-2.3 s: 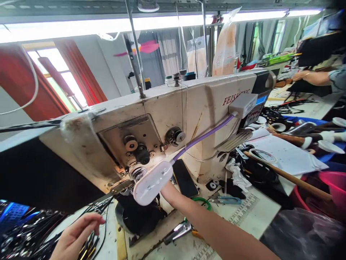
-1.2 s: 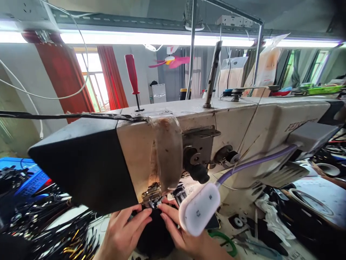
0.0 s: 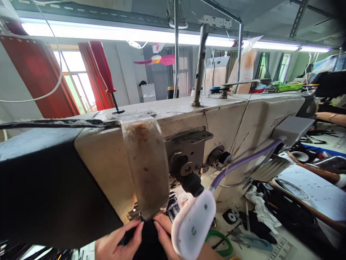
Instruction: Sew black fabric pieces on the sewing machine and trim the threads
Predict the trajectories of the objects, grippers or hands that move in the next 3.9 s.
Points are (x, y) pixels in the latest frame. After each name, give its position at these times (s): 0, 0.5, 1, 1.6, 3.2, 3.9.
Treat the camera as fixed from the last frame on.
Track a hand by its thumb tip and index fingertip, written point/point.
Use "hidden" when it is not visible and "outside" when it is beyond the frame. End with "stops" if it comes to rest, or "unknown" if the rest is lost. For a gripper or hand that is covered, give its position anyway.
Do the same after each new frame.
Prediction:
black fabric piece: (149, 243) (149, 241) (146, 245) (149, 244) hidden outside
right hand: (161, 233)/(155, 234) (162, 230)/(155, 225) (166, 237)/(165, 238) (165, 237)/(169, 250) unknown

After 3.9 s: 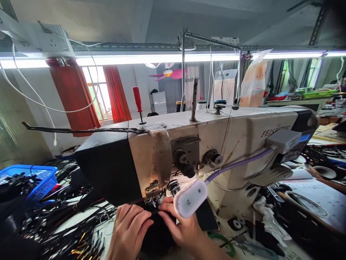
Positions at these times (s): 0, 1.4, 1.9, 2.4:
black fabric piece: (157, 237) (157, 227) (156, 227) (155, 223)
right hand: (165, 212)/(159, 210) (169, 220)/(167, 206) (170, 219)/(170, 209) (172, 218)/(170, 210)

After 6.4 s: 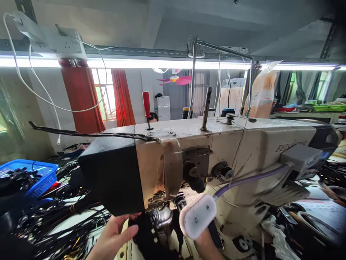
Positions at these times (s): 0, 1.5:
left hand: (138, 219)/(138, 212) (153, 213)/(156, 217)
right hand: (182, 213)/(177, 204) (173, 234)/(162, 236)

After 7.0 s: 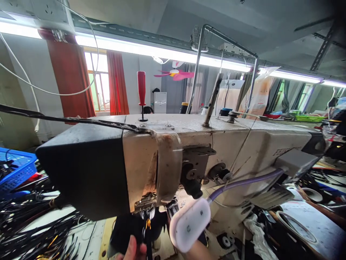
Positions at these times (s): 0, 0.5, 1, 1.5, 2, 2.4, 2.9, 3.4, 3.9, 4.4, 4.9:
black fabric piece: hidden (138, 226) (76, 202) outside hidden hidden hidden outside hidden outside outside

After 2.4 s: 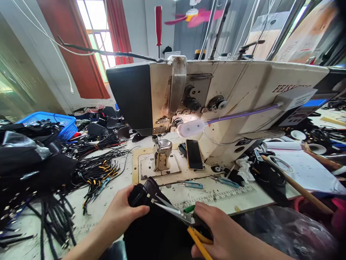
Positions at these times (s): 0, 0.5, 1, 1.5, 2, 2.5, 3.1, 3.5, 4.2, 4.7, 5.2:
black fabric piece: (152, 230) (156, 226) (156, 223) (158, 225) (163, 224) (164, 223) (164, 225) (165, 225) (168, 221) (173, 234) (170, 237)
scissors with green and yellow handles: (189, 220) (189, 217) (186, 212) (188, 215) (193, 216) (191, 214) (193, 216) (194, 219) (197, 190) (186, 204) (186, 207)
left hand: (149, 208)/(146, 197) (152, 207)/(149, 197) (153, 202)/(149, 194) (155, 207)/(152, 192) (162, 206)/(160, 197) (163, 203)/(160, 193) (164, 204)/(160, 196) (164, 205)/(160, 194) (161, 217)/(166, 196) (175, 213)/(173, 195) (171, 217)/(171, 195)
right hand: (194, 249)/(198, 229) (189, 240)/(195, 223) (189, 230)/(194, 214) (185, 234)/(194, 222) (195, 239)/(203, 227) (192, 231)/(199, 218) (194, 233)/(200, 222) (193, 235)/(200, 226) (185, 204)/(182, 194) (179, 211)/(178, 203) (175, 215)/(177, 208)

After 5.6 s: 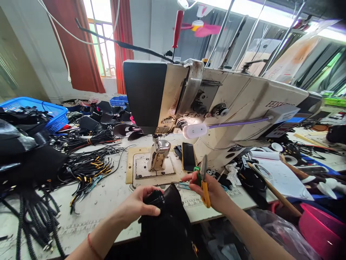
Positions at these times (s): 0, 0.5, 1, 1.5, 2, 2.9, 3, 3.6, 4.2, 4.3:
black fabric piece: (165, 225) (153, 219) (160, 212) (156, 211) (158, 210) (170, 215) (170, 217) (167, 222) (166, 224) (165, 225)
scissors with green and yellow handles: (204, 181) (182, 188) (193, 194) (197, 191) (192, 186) (191, 181) (192, 182) (200, 199) (200, 202) (199, 204)
left hand: (163, 214)/(165, 194) (150, 189)/(148, 183) (156, 195)/(156, 196) (164, 193)/(163, 195) (166, 197)/(164, 196) (171, 208)/(170, 197) (173, 211)/(169, 203) (172, 211)/(169, 207) (173, 213)/(168, 211) (173, 215)/(168, 213)
right hand: (188, 186)/(193, 185) (168, 199)/(176, 194) (179, 201)/(179, 201) (197, 201)/(204, 188) (196, 189)/(203, 183) (178, 200)/(184, 197) (177, 198)/(182, 197) (203, 207)/(208, 197) (204, 220)/(214, 204) (204, 224)/(215, 209)

